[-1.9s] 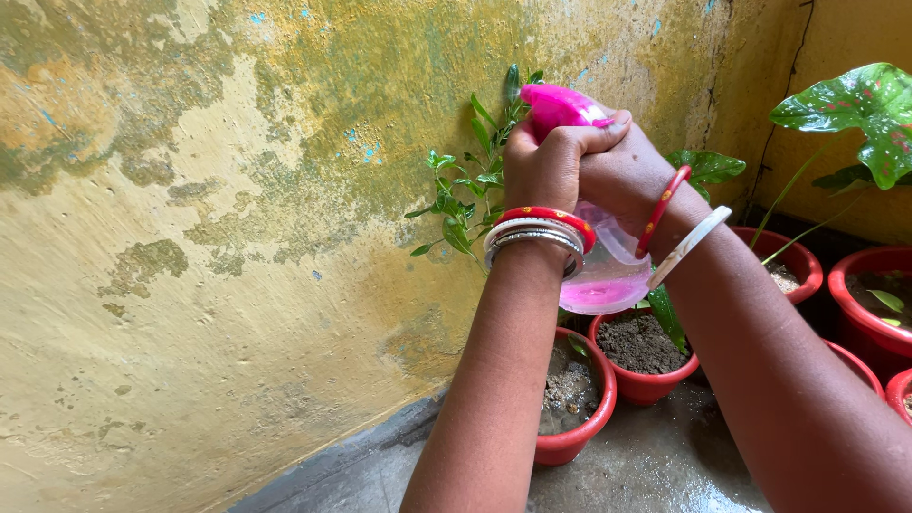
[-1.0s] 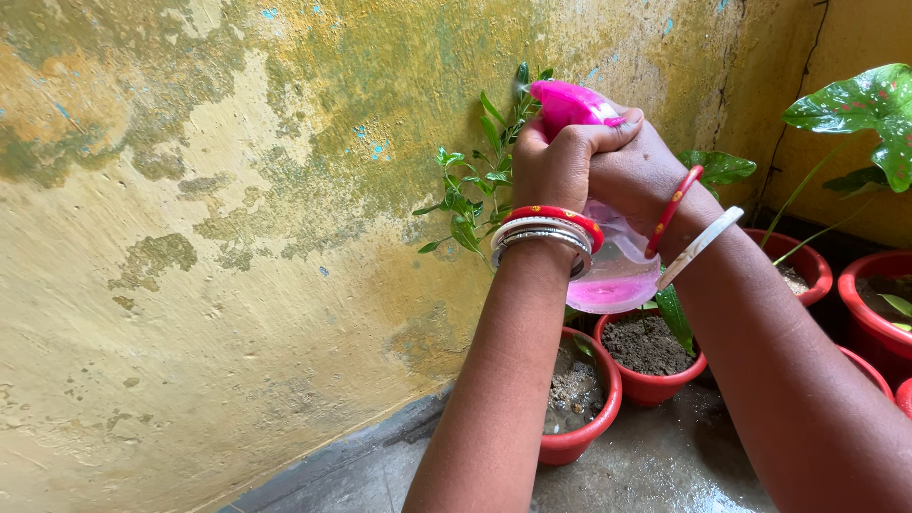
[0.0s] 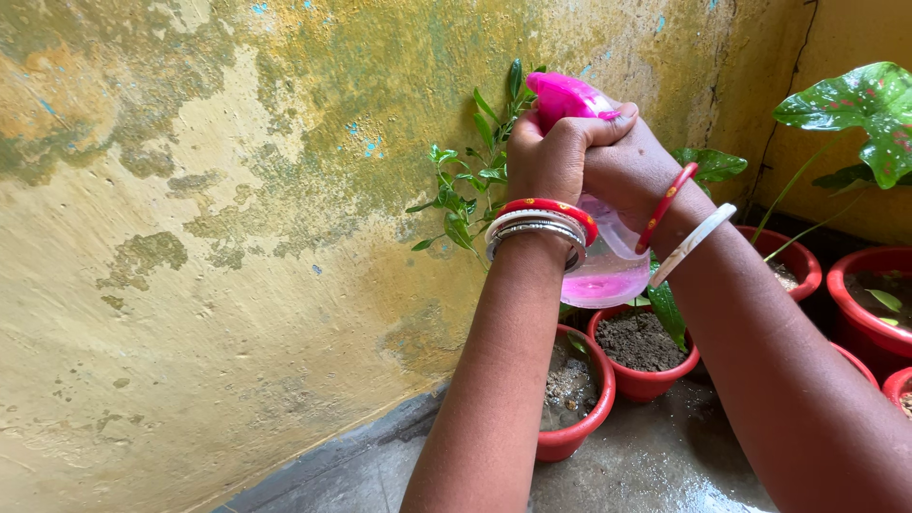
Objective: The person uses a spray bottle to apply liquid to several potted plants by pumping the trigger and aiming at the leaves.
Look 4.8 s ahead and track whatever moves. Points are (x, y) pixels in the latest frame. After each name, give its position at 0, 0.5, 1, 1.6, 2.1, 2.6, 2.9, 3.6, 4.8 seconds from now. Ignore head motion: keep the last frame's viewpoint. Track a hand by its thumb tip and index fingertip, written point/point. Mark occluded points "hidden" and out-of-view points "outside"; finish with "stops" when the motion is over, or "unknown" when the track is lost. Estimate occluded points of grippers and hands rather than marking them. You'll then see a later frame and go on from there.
clear spray bottle with pink trigger head: (593, 204) (639, 197) (736, 186) (899, 310) outside (860, 502) (878, 497) (906, 488) (863, 502)
left hand: (618, 113)/(584, 102) (665, 100)/(626, 94) (783, 69)/(732, 65) outside/(903, 206) outside (902, 438)/(874, 418) (899, 435)/(888, 412) outside (909, 450)/(883, 420)
right hand: (542, 157)/(543, 127) (586, 144)/(584, 114) (677, 128)/(679, 103) (851, 226)/(842, 174) (863, 378)/(856, 349) (817, 431)/(815, 408) (843, 438)/(845, 400) (863, 440)/(884, 379) (827, 446)/(839, 417)

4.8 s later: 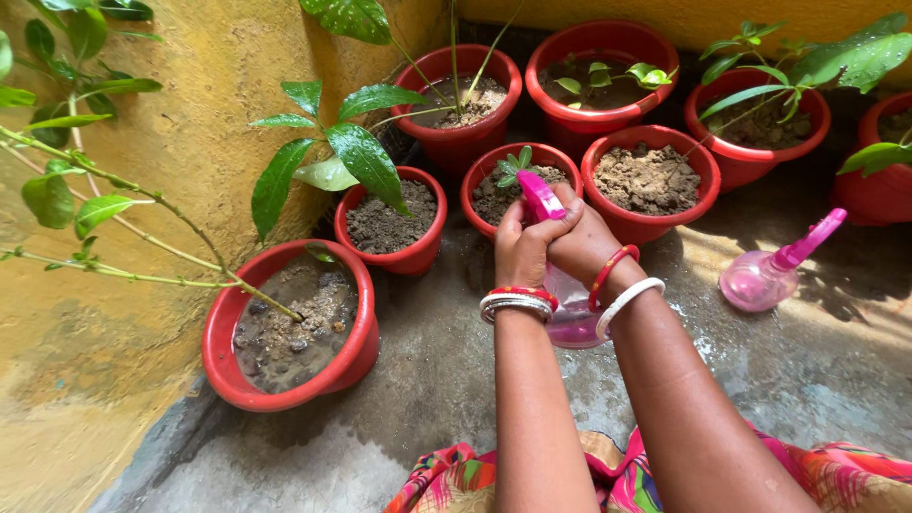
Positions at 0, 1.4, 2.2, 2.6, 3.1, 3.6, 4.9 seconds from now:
clear spray bottle with pink trigger head: (561, 271) (590, 246) (587, 247) (590, 250) (608, 241) (661, 238) (738, 233)
left hand: (573, 207)/(556, 187) (610, 181)/(582, 158) (607, 184)/(573, 161) (611, 187)/(576, 162) (634, 177)/(596, 151) (702, 169)/(656, 135) (788, 172)/(737, 138)
right hand: (527, 235)/(530, 202) (556, 211)/(548, 190) (553, 219)/(545, 190) (555, 220)/(547, 184) (574, 211)/(564, 168) (619, 199)/(614, 153) (708, 196)/(703, 161)

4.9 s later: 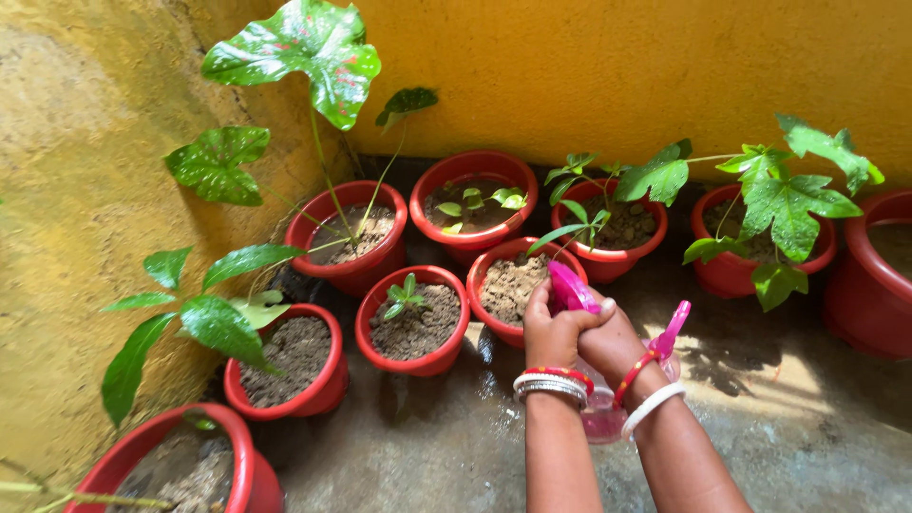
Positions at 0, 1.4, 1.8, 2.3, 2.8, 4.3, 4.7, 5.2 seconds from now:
clear spray bottle with pink trigger head: (589, 359) (680, 336) (671, 346) (614, 352) (526, 317) (539, 301) stops
left hand: (607, 304)/(569, 272) (692, 300)/(649, 257) (701, 303)/(654, 259) (623, 307)/(583, 264) (542, 276)/(515, 243) (560, 273)/(532, 243) stops
right hand: (558, 325)/(549, 292) (635, 282)/(629, 242) (623, 289)/(613, 252) (564, 310)/(560, 259) (500, 296)/(495, 269) (521, 291)/(518, 263) stops

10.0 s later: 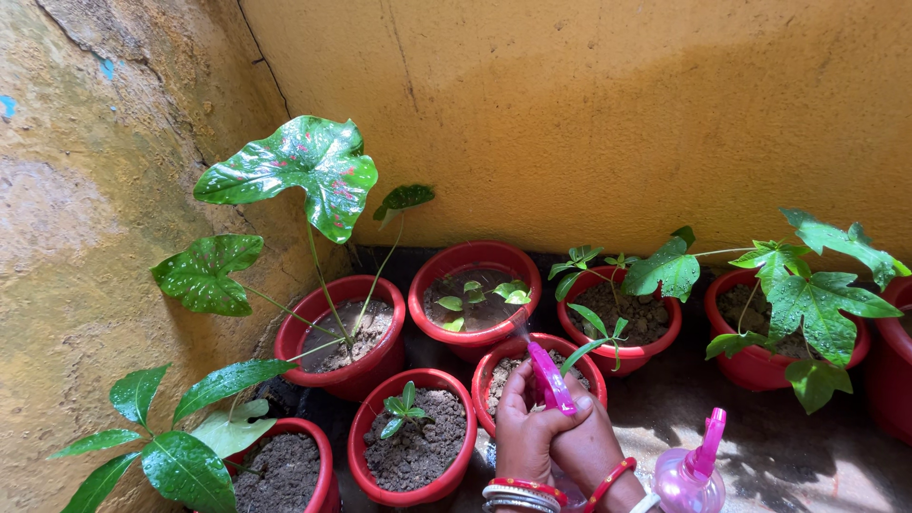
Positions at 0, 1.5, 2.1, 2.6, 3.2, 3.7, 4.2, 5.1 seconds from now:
clear spray bottle with pink trigger head: (559, 432) (534, 435) (535, 434) (542, 433) (553, 433) (562, 435) (544, 452) (278, 262)
left hand: (585, 407)/(549, 358) (555, 409)/(515, 364) (559, 409)/(517, 361) (566, 411)/(528, 361) (578, 407)/(542, 359) (589, 409)/(550, 358) (570, 408)/(517, 337) (211, 19)/(202, 1)
right hand: (527, 410)/(526, 377) (508, 422)/(505, 374) (510, 418)/(510, 370) (517, 415)/(515, 381) (509, 410)/(507, 376) (513, 410)/(513, 375) (498, 408)/(500, 352) (171, 160)/(154, 104)

